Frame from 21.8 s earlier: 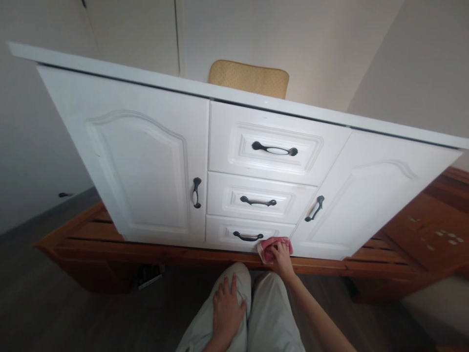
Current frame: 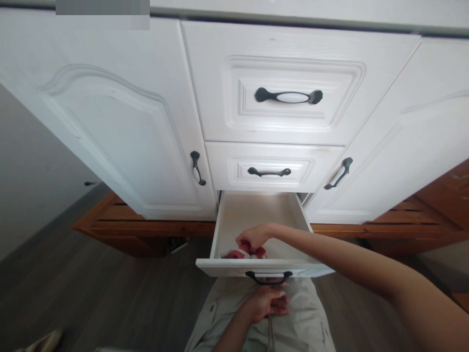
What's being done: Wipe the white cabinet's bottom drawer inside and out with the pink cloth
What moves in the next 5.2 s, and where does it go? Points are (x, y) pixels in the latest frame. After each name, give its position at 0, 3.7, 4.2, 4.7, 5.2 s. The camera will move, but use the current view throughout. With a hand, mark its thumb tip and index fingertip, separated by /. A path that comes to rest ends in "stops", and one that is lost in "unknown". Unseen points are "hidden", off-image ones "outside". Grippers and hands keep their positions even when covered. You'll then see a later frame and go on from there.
pink cloth with white trim: (243, 254) (336, 246) (327, 223) (246, 201) (232, 218)
white drawer with black handle: (267, 271) hidden (262, 208) stops
right hand: (255, 253)/(246, 251) (342, 253)/(348, 242) (320, 226)/(329, 223) (245, 207)/(246, 200) (236, 226)/(230, 223)

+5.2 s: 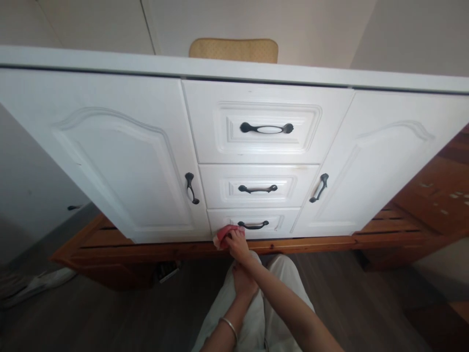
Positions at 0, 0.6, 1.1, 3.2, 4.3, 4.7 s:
pink cloth with white trim: (226, 236) (286, 223) hidden hidden (295, 285) (294, 294)
left hand: (253, 267)/(250, 256) (257, 269)/(248, 252) (257, 268)/(248, 252) (257, 268)/(248, 252) (284, 273)/(284, 268) (283, 295)/(273, 276)
right hand: (231, 243)/(224, 241) (287, 227)/(282, 226) unknown

